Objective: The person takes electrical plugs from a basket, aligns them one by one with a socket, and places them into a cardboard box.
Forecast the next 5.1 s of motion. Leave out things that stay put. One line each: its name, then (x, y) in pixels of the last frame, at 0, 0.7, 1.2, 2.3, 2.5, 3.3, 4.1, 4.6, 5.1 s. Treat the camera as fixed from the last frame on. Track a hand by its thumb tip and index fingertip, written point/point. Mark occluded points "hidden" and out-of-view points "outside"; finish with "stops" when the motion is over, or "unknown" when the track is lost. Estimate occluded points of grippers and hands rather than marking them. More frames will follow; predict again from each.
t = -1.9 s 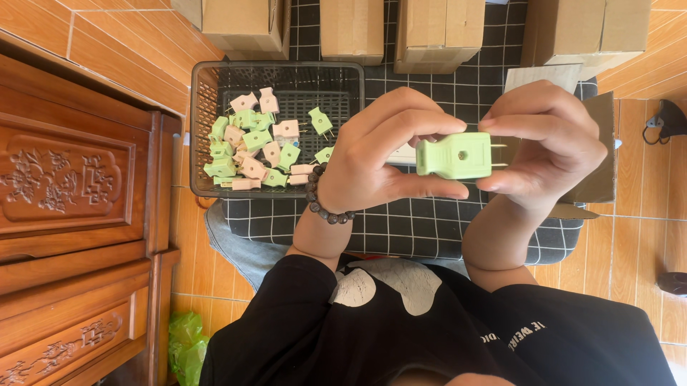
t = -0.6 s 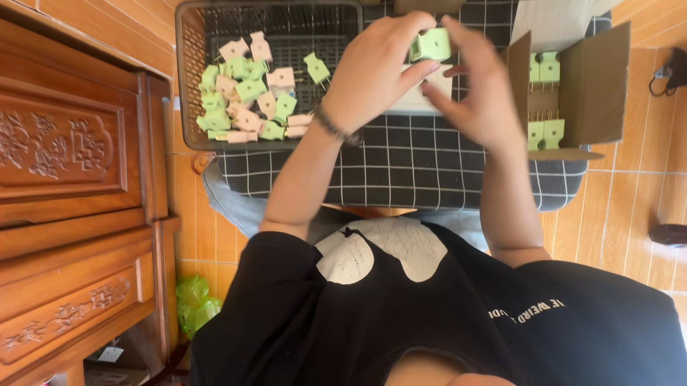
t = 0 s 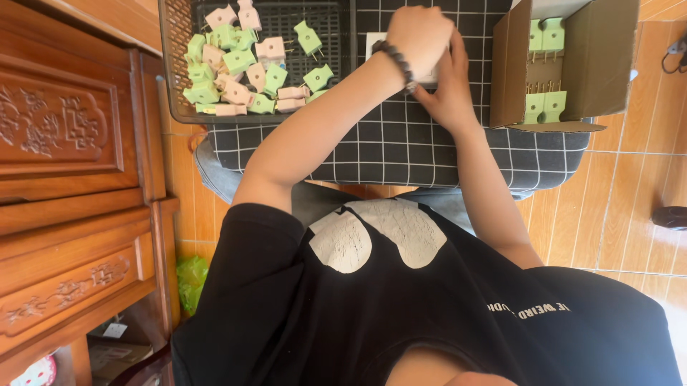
green plug: hidden hidden hidden hidden (399, 44) (561, 35) (541, 38) hidden hidden
green plug: (308, 39) (308, 39) (308, 39) (308, 39) (308, 39) (308, 39) (308, 39) (306, 38) (454, 84)
left hand: (425, 40)/(429, 49) (412, 53)/(421, 43) unknown
right hand: (405, 84)/(428, 36) (408, 79)/(434, 35) (407, 78)/(432, 37) (405, 79)/(430, 38) (405, 81)/(430, 40) (553, 57)/(566, 63) (542, 43)/(546, 46) (467, 71)/(467, 62) (451, 113)/(485, 31)

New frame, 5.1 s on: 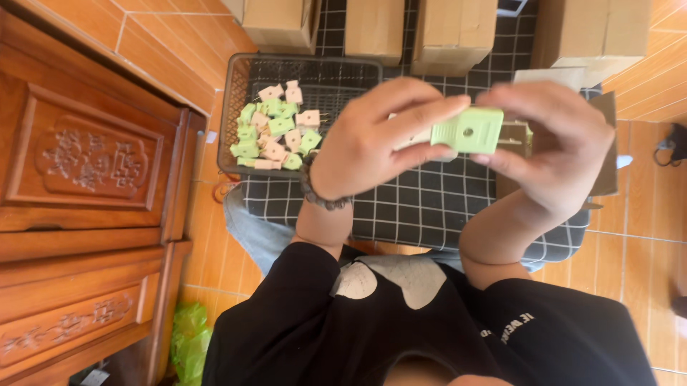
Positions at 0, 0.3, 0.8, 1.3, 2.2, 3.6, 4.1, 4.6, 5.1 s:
green plug: (468, 131) (478, 121) (470, 110) (481, 111) (482, 105) (466, 97) (474, 119) (475, 110) (483, 109)
left hand: (450, 146)/(452, 103) (454, 133)/(464, 92) (463, 103)/(478, 76) (466, 140)/(476, 104) (454, 128)/(457, 95) (461, 117)/(458, 81) (471, 146)/(465, 100) (469, 121)/(473, 84) (471, 129)/(471, 84)
right hand: (465, 152)/(491, 93) (478, 141)/(501, 101) (456, 131)/(474, 100) (462, 139)/(492, 91) (489, 126)/(505, 95) (484, 137)/(520, 79) (494, 143)/(494, 108) (484, 140)/(501, 103) (486, 138)/(507, 107)

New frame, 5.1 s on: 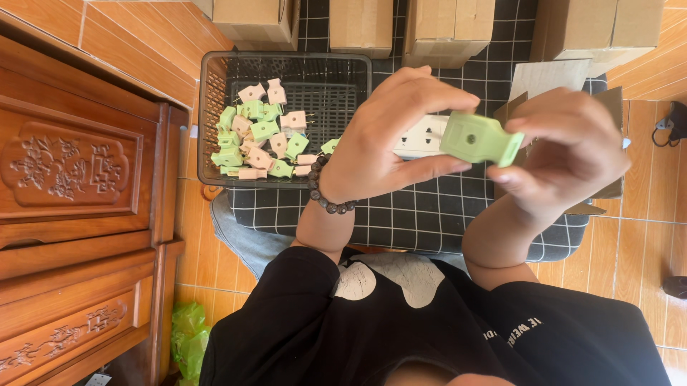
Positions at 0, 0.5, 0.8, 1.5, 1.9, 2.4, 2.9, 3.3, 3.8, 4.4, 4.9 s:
green plug: (480, 139) (477, 144) (474, 132) (473, 134) (477, 140) (477, 141) (472, 146) (470, 152) (482, 142) (475, 142) (462, 144)
left hand: (467, 162)/(467, 114) (457, 158)/(453, 129) (447, 141)/(455, 121) (457, 142)/(469, 108) (458, 157)/(455, 100) (456, 154)/(461, 114) (459, 164)/(464, 132) (467, 172)/(465, 127) (455, 162)/(465, 136) (464, 158)/(472, 134) (465, 156)/(469, 115)
right hand: (483, 168)/(507, 131) (491, 165)/(498, 140) (485, 151)/(501, 121) (470, 163)/(521, 138) (488, 161)/(523, 122) (486, 160)/(523, 121) (478, 141)/(490, 113) (466, 155)/(466, 122) (488, 149)/(516, 138) (484, 144)/(487, 108) (470, 167)/(494, 118)

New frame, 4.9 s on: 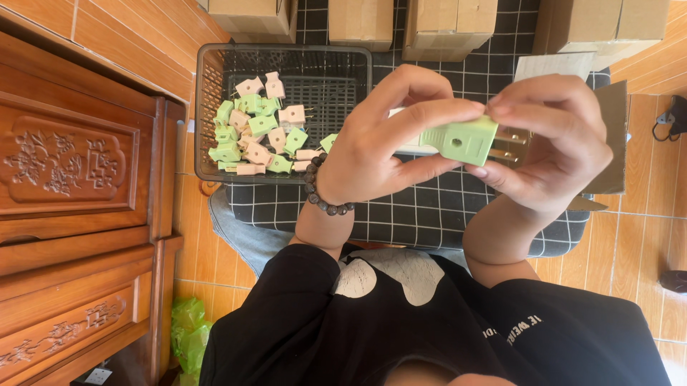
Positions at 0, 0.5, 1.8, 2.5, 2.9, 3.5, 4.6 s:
green plug: (462, 138) (430, 105) (431, 119) hidden hidden (416, 149) hidden
left hand: (464, 151)/(468, 109) (428, 114)/(427, 84) (411, 108)/(430, 108) (408, 112)/(406, 108) (404, 120)/(404, 119) (405, 147)/(417, 126) (405, 222)/(413, 198)
right hand: (469, 162)/(494, 112) (416, 140)/(442, 95) (413, 145)/(442, 107) (411, 143)/(439, 103) (410, 145)/(439, 106) (420, 152)/(441, 120) unknown

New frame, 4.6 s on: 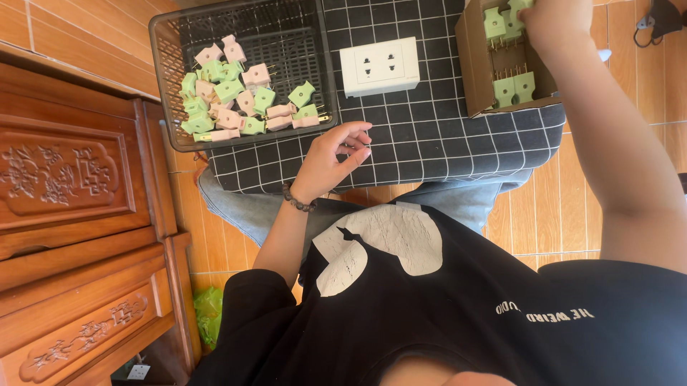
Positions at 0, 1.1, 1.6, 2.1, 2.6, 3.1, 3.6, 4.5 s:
white socket block: (379, 66) (379, 66) (379, 66) (377, 18) (337, 34) stops
cardboard box: (511, 56) (511, 56) (509, 49) (500, 72) (462, 84) (409, 96) stops
left hand: (367, 154)/(370, 129) (254, 106)/(256, 94) (356, 107)/(365, 82) (361, 27)/(367, 0) (384, 93)/(371, 61) (355, 153)/(330, 116) (370, 164)/(362, 129) (356, 108)/(388, 65)

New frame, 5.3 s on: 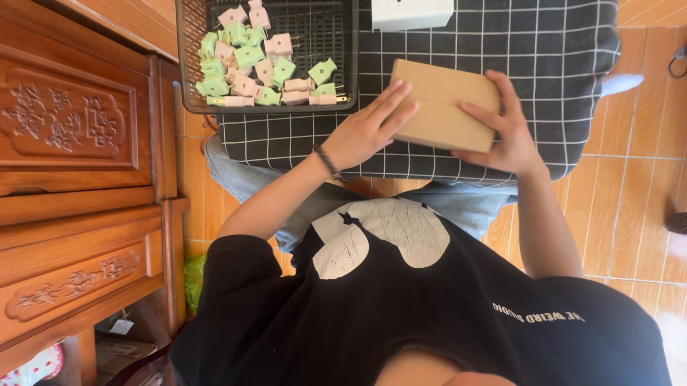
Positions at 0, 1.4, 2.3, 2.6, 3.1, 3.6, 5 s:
cardboard box: hidden hidden hidden hidden (536, 66) (552, 70) (519, 82)
left hand: (387, 129)/(414, 108) (327, 29)/(293, 8) outside/(322, 8) outside (515, 54)/(518, 37) (527, 126)/(535, 115) (519, 30)/(503, 34)
right hand: (450, 154)/(457, 108) (464, 138)/(503, 100) (464, 137)/(491, 106) (464, 138)/(483, 111) (543, 153)/(525, 118) (621, 132)/(680, 121) (501, 137)/(519, 134)

